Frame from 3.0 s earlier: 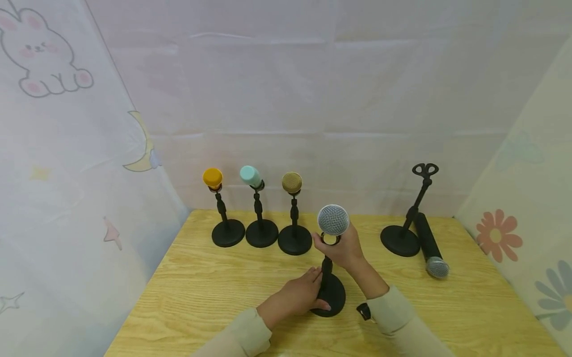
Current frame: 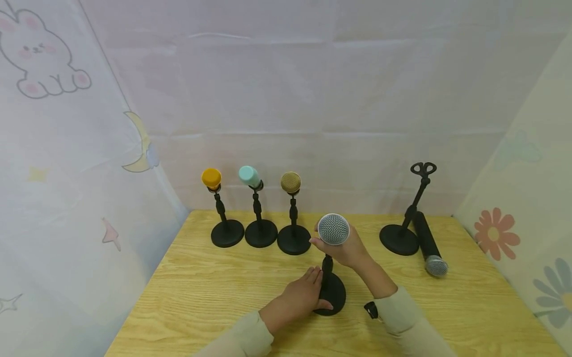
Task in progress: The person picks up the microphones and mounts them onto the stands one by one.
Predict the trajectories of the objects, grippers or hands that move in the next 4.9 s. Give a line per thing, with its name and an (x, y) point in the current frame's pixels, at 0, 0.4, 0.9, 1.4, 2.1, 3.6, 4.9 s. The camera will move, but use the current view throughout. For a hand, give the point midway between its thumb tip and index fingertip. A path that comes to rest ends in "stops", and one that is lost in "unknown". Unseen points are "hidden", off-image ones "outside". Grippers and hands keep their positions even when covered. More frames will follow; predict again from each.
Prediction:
right hand: (319, 238) (333, 232) (343, 251) (333, 275) (330, 295) stops

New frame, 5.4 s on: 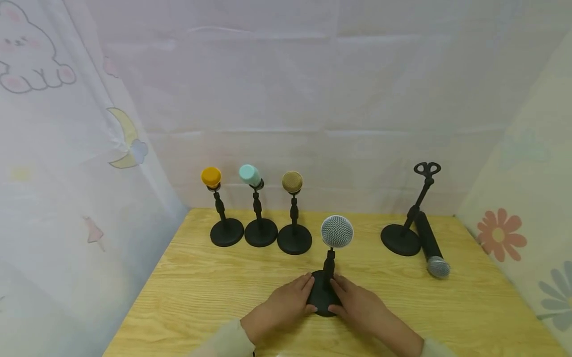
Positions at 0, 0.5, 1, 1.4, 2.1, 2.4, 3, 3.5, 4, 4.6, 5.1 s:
silver-headed microphone: (337, 231) (338, 225) (343, 199) (341, 187) (342, 178) stops
black round-base microphone stand: (328, 276) (328, 269) (332, 246) (332, 235) (332, 224) stops
left hand: (322, 296) (325, 290) (329, 266) (331, 253) (333, 243) (332, 242) (334, 243) (347, 261) (375, 259) (400, 250) (410, 251)
right hand: (337, 298) (338, 292) (339, 265) (340, 251) (340, 241) (340, 240) (359, 249) (400, 249) (435, 241) (436, 246) (434, 247)

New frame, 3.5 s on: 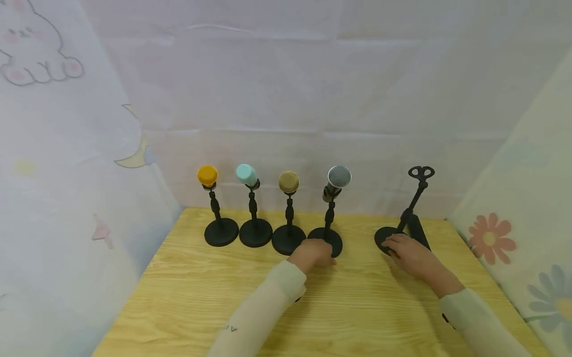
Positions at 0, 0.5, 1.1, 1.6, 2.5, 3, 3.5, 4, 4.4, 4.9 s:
black microphone with silver mesh head: (419, 235) (421, 250) (421, 249) (423, 251) (412, 268) (410, 265) (405, 260) (403, 253) (397, 249) (397, 237)
black round-base microphone stand: (405, 218) (405, 218) (405, 218) (405, 219) (393, 232) (379, 246) (378, 248) (369, 255) (355, 261) (339, 270)
left hand: (341, 262) (369, 261) (393, 252) (403, 254) (390, 262) (378, 276) (377, 274) (370, 280) (356, 287) (341, 297)
right hand: (394, 251) (428, 244) (429, 249) (426, 250) (412, 264) (413, 262) (413, 258) (411, 255) (406, 249) (406, 240)

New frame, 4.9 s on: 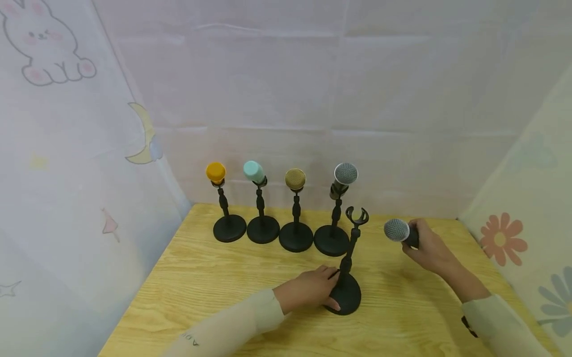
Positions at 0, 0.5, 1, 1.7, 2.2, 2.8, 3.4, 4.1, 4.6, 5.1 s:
black microphone with silver mesh head: (401, 232) (399, 236) (408, 227) (380, 204) (354, 225) (346, 235) (348, 239) (342, 228) stops
black round-base microphone stand: (345, 267) (331, 276) (326, 285) stops
left hand: (347, 294) (333, 304) (327, 314) stops
right hand: (413, 238) (400, 241) (384, 235) (355, 213) (334, 216) (328, 215) (337, 213) (337, 219) (327, 221) (318, 231)

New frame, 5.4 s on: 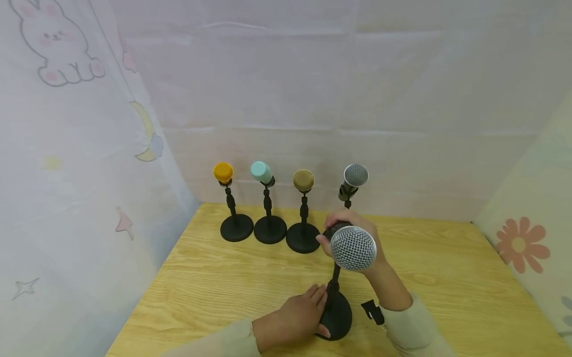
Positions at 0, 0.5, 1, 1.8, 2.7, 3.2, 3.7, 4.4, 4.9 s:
black microphone with silver mesh head: (351, 246) (356, 245) (362, 242) (363, 243) (355, 235) stops
left hand: (335, 318) (336, 319) (336, 318) (336, 317) (336, 317) (335, 315) (326, 288) (338, 284) (345, 290)
right hand: (328, 232) (330, 236) (336, 234) (335, 236) (360, 245) (348, 279) (339, 304) (337, 315) (336, 315)

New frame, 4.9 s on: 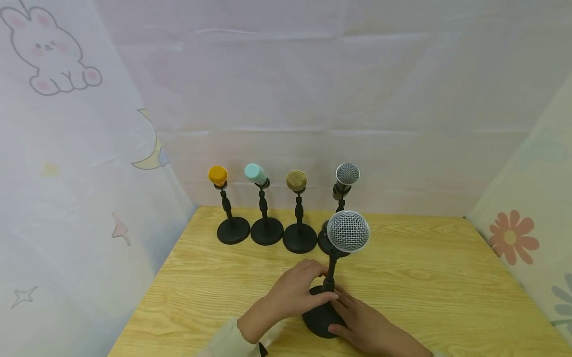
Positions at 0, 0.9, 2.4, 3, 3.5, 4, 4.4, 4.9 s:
black microphone with silver mesh head: (347, 232) (347, 232) (340, 259) (339, 260) (340, 260) (352, 257) (368, 252) (384, 242)
black round-base microphone stand: (329, 285) (330, 283) (328, 290) (328, 289) (328, 291) (336, 289) (349, 284) (363, 275)
left hand: (340, 287) (343, 286) (345, 287) (339, 289) (326, 314) (333, 313) (344, 309) (360, 300)
right hand: (333, 312) (333, 317) (332, 314) (332, 315) (334, 319) (344, 316) (356, 313) (368, 305)

